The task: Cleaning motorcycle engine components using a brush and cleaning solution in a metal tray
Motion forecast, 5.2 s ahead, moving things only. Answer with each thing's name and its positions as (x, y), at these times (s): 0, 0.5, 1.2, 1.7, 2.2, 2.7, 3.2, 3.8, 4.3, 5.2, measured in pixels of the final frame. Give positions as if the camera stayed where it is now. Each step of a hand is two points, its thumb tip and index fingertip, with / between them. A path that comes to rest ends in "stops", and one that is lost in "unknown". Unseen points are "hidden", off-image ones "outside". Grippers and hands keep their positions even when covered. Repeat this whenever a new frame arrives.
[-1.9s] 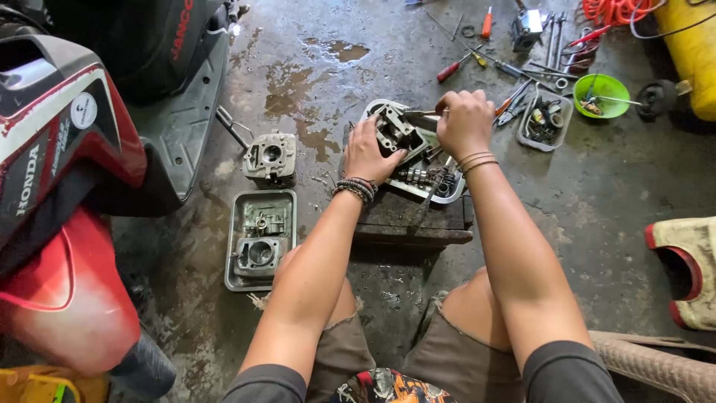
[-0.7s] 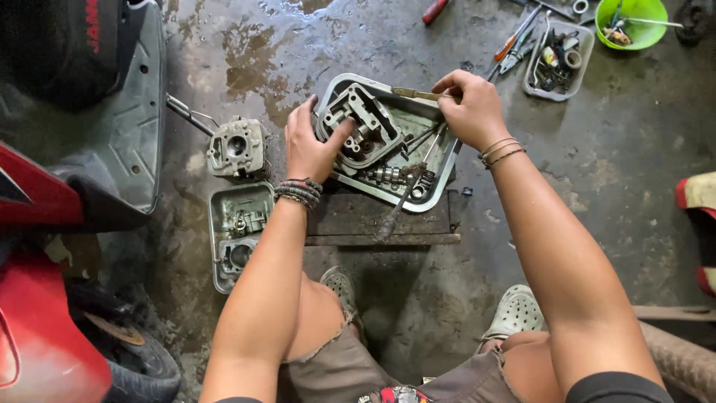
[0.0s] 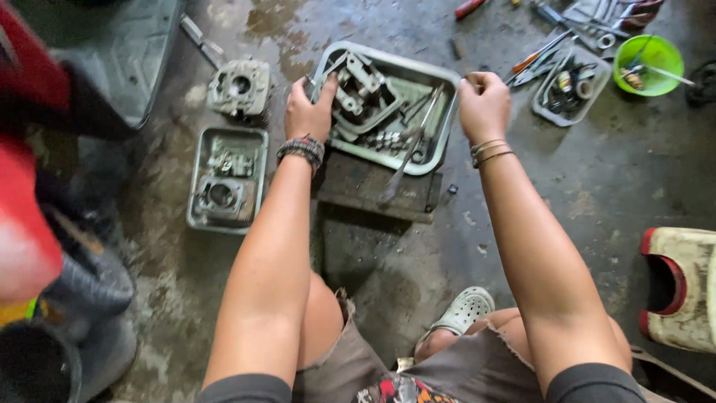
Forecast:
small cleaning brush: (464, 67) (455, 94) (461, 142) (466, 146) (520, 165) (563, 178) (476, 167) (458, 153) (459, 131) (453, 126)
cylinder head with rocker arms: (360, 93) (358, 113) (355, 119) (353, 121) (406, 140) (437, 157) (445, 170) (440, 168) (444, 168) (439, 162)
metal cleaning tray with engine parts: (383, 109) (381, 126) (376, 129) (375, 132) (428, 152) (458, 170) stops
dark wooden block: (375, 176) (375, 176) (365, 176) (364, 179) (415, 198) (444, 217) (442, 224) stops
left hand: (338, 77)/(307, 80) (331, 105)/(307, 110) (295, 92)/(301, 117) (296, 100)/(301, 109) (348, 123)/(352, 136) (385, 133)/(372, 147) (436, 170)/(439, 138) (434, 172)/(432, 136) (434, 173)/(428, 128) (435, 173)/(420, 133)
right hand: (463, 83)/(465, 78) (443, 118)/(445, 117) (449, 144)/(441, 162) (461, 154)/(442, 178) (517, 171)/(496, 193) (556, 182)/(524, 206) (482, 179)/(488, 183) (468, 163)/(469, 173) (473, 129)/(480, 146) (451, 126)/(469, 137)

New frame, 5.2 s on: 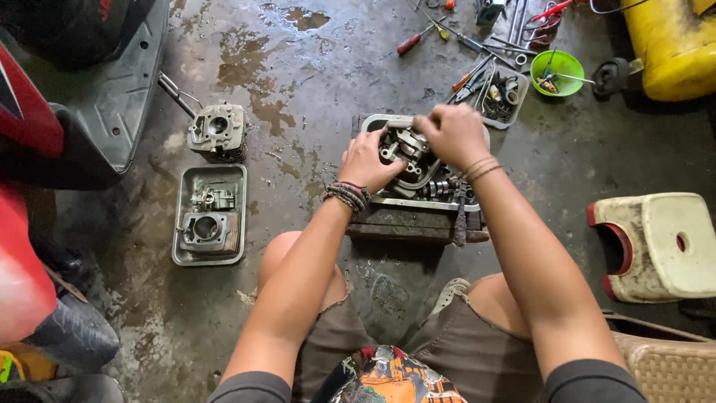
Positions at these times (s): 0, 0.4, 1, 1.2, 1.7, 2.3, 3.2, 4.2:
small cleaning brush: (412, 123) (429, 133) (435, 137) (434, 143) (459, 134) (432, 171) (433, 158) (430, 159)
right hand: (410, 123)/(427, 132) (433, 132)/(450, 136) (441, 136)/(455, 140) (442, 140)/(453, 146) (468, 132)/(484, 137) (438, 169)/(453, 169) (439, 154)/(454, 164) (438, 155)/(454, 159)

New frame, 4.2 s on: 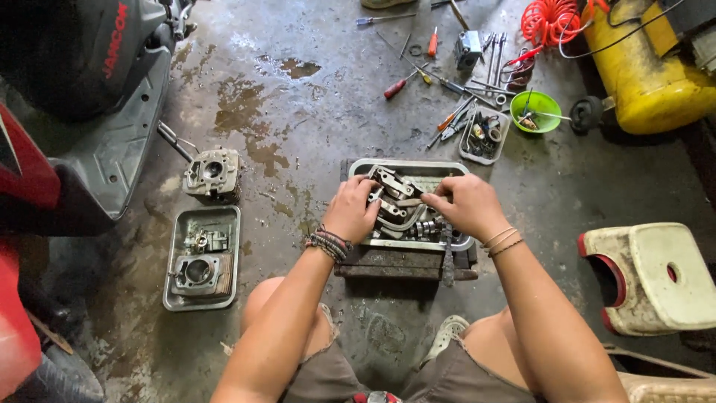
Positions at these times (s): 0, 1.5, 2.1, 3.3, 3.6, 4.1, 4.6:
small cleaning brush: (416, 201) (416, 202) (419, 202) (422, 197) (419, 198) (420, 178) (391, 172)
right hand: (423, 198)/(439, 201) (424, 197)/(441, 196) (426, 196)/(445, 197) (433, 195)/(448, 191) (428, 194)/(443, 192) (426, 177)/(440, 176) (398, 172)/(414, 173)

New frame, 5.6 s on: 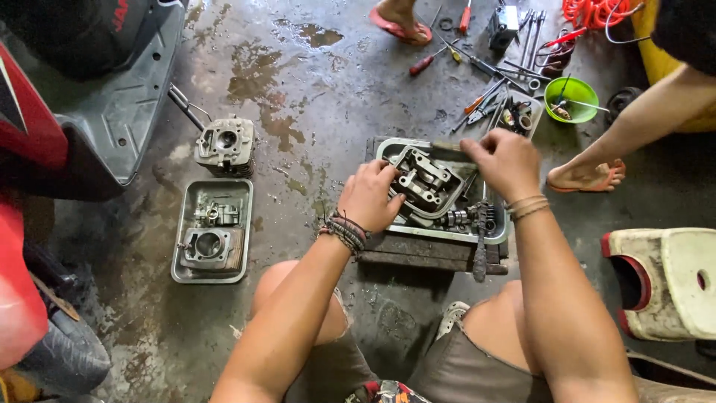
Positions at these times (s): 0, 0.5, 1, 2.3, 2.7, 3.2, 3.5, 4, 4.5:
small cleaning brush: (453, 147) (466, 155) (463, 152) (443, 206) (445, 201) (462, 192) (462, 194) (448, 202) (463, 193)
left hand: (401, 198)/(397, 178) (407, 193)/(405, 174) (442, 216)/(402, 151) (413, 209)/(410, 151) (420, 206)/(409, 152) stops
right hand: (461, 140)/(477, 152) (475, 151)/(493, 159) (471, 151)/(480, 166) (459, 200)/(464, 202) (459, 194)/(463, 191) (478, 184)/(485, 182) (480, 187)/(486, 183) (464, 196)/(468, 194) (478, 186)/(485, 184)

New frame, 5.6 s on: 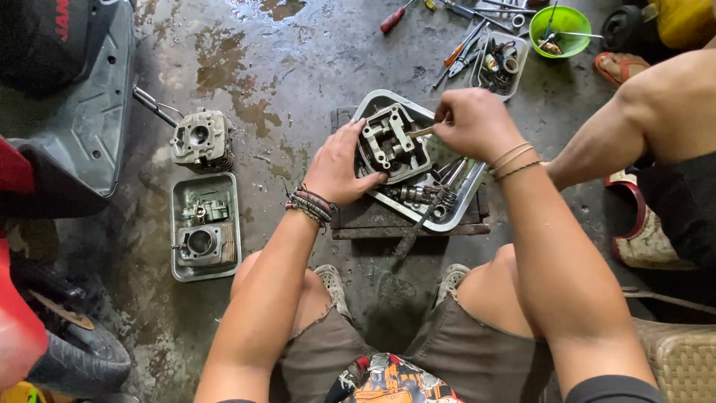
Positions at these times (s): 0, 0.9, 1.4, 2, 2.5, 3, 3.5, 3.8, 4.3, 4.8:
small cleaning brush: (426, 132) (432, 128) (441, 121) (434, 137) (448, 127) (434, 127) (443, 121) (451, 134) (434, 126) (435, 131)
right hand: (436, 130)/(443, 125) (449, 125)/(449, 120) (457, 119)/(458, 112) (446, 131)/(449, 125) (465, 122)/(469, 118) (453, 123)/(456, 118) (464, 119)/(464, 112) (468, 125)/(471, 122) (452, 124)/(452, 117) (450, 130)/(452, 122)

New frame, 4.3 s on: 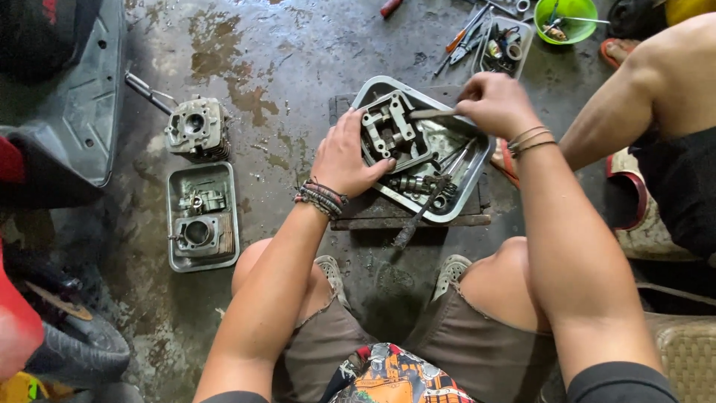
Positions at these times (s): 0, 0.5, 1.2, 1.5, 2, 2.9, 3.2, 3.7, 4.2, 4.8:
small cleaning brush: (436, 113) (437, 118) (443, 112) (441, 120) (429, 118) (440, 123) (455, 115) (446, 132) (444, 139) (452, 135)
left hand: (389, 162)/(363, 109) (390, 161)/(363, 110) (390, 161)/(363, 110) (390, 162)/(361, 108) (389, 160)/(364, 110) (378, 149)/(374, 91) (389, 151)/(378, 85) (409, 146)/(394, 87) (402, 148)/(391, 94) (409, 146)/(393, 92)
right hand: (455, 111)/(455, 103) (453, 116)/(454, 109) (462, 109)/(462, 103) (458, 114)/(461, 107) (446, 118)/(447, 112) (464, 124)/(461, 117) (480, 116)/(478, 111) (474, 156)/(463, 154) (464, 157)/(448, 152) (467, 147)/(457, 138)

